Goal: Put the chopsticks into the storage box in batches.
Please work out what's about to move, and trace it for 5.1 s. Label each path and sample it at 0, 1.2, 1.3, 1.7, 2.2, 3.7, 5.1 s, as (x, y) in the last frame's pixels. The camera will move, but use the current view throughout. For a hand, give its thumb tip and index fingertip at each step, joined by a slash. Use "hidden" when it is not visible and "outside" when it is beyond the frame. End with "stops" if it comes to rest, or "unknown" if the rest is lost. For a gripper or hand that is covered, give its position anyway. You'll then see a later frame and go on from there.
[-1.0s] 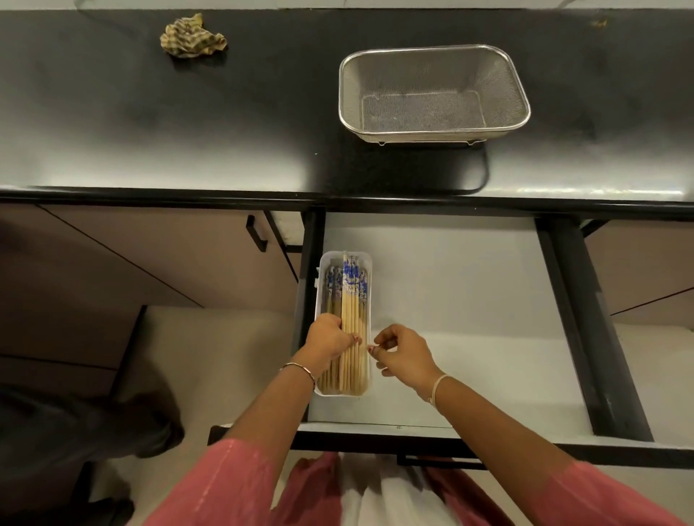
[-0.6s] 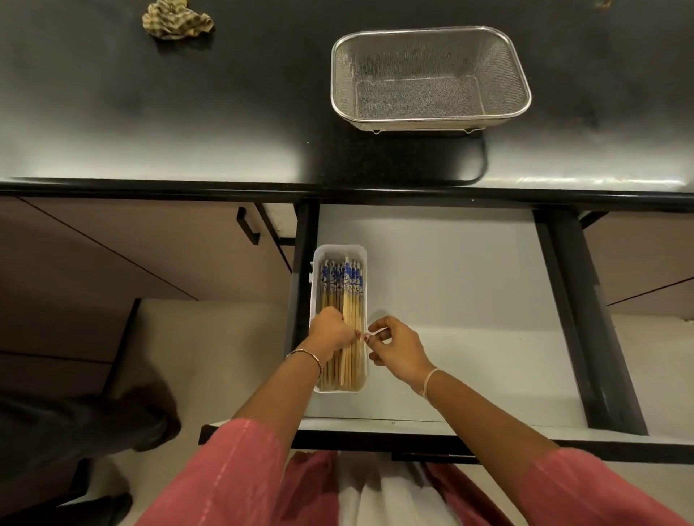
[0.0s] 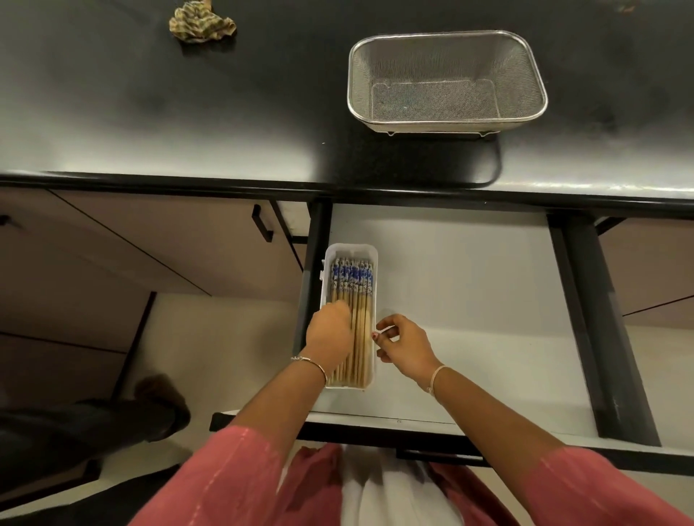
left hand: (345, 323)/(343, 316) (344, 365)/(356, 303) (343, 365)/(354, 302) (341, 356)/(351, 302) (344, 356)/(360, 298) (368, 381)/(372, 302) (340, 369)/(347, 327)
right hand: (374, 333)/(377, 328) (374, 334)/(376, 329) (374, 334)/(376, 329) (374, 334)/(377, 328) (374, 334)/(377, 328) (372, 335)/(376, 327) (351, 321)/(343, 291)

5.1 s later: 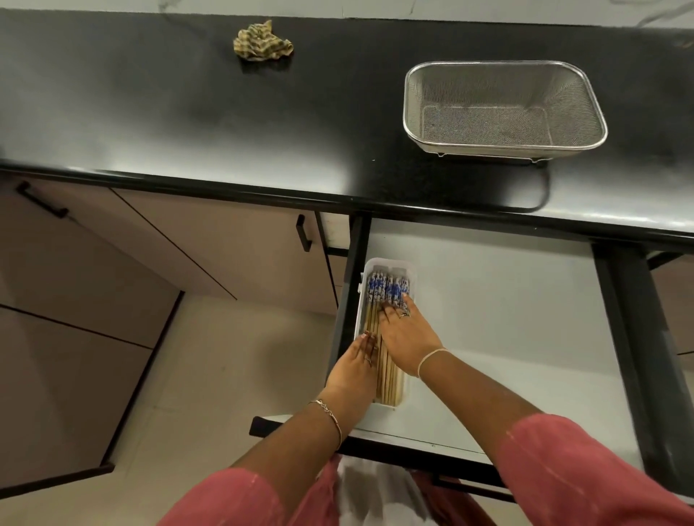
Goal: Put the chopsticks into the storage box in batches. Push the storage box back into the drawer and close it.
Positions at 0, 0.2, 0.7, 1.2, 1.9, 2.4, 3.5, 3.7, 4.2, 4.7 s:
white plastic storage box with clear lid: (384, 332) (384, 332) (381, 333) (386, 353) (402, 392) (402, 392) hidden hidden hidden hidden
kitchen drawer with black handle: (493, 352) (493, 352) (493, 352) (493, 352) (493, 352) (484, 359) (466, 262) (465, 258) (462, 255) (461, 253)
left hand: (373, 384)/(383, 342) (372, 385)/(382, 343) (372, 391)/(385, 338) (400, 392)/(386, 344) outside outside/(437, 475) (436, 310)/(446, 258) (440, 294)/(448, 244) (438, 275)/(444, 237) (443, 285)/(439, 259)
right hand: (387, 336)/(380, 306) (389, 339)/(382, 311) (395, 343)/(389, 323) (420, 372)/(408, 348) outside outside/(598, 509) (525, 315)/(547, 266) (519, 306)/(542, 254) (527, 291)/(539, 241) (528, 296)/(543, 248)

